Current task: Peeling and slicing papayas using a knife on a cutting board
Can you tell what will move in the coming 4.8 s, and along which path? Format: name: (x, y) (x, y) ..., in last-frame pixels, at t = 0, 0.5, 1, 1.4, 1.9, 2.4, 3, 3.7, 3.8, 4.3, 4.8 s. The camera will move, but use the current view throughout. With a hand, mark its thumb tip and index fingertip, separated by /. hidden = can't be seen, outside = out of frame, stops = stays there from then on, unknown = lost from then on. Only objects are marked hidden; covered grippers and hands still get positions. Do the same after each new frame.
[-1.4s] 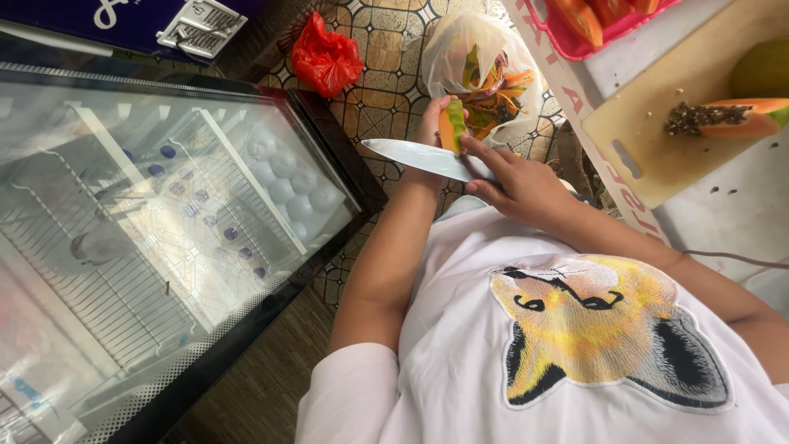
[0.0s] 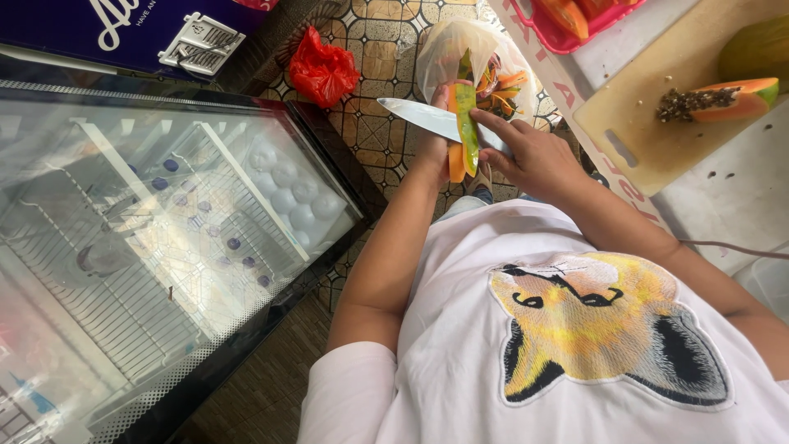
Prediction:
black-handled kitchen knife: (466, 131) (480, 127) (492, 116) (509, 154) (509, 133) (575, 166) (679, 162) (636, 142) (639, 141) (667, 154) (678, 163)
thin papaya slice: (457, 138) (458, 144) (464, 145) (443, 171) (408, 209) (499, 42) outside (513, 35) (508, 33) outside outside
strip of papaya peel: (467, 128) (470, 138) (475, 142) (509, 116) (518, 155) stops
left hand: (443, 87)/(467, 87) (445, 90)/(473, 90) (463, 108)/(482, 108) (437, 137)/(457, 143) (410, 183)/(402, 185) (519, 21)/outside outside (506, 60)/(501, 33) (500, 51)/(496, 30) outside outside
right hand: (479, 153)/(475, 112) (481, 140)/(474, 103) (487, 126)/(483, 101) (499, 134)/(491, 135) (496, 101)/(492, 117) (567, 129)/(550, 127) (688, 162)/(667, 144) (636, 144)/(621, 128) (641, 144)/(624, 129) (671, 164)/(653, 150) (680, 174)/(663, 160)

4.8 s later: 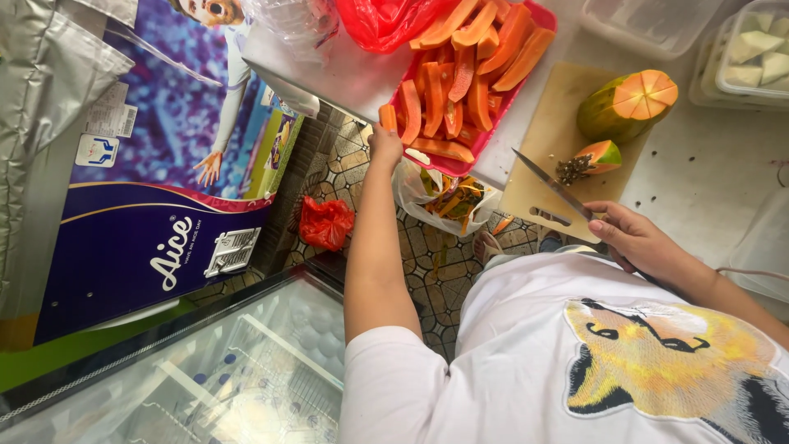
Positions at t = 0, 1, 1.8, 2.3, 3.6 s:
black-handled kitchen knife: (589, 216) (578, 203) (684, 205) (751, 176) (518, 243)
papaya wedge with seeds: (593, 160) (593, 160) (593, 160) (569, 160) (442, 211)
left hand: (390, 131)/(384, 127) (396, 177)/(398, 175) (480, 193)/(475, 183) (609, 143)/(598, 135) (436, 219)/(452, 202)
right hand: (593, 225)/(580, 215) (582, 214)/(575, 202) (686, 187)/(669, 174) (750, 194)/(726, 174) (524, 255)/(499, 226)

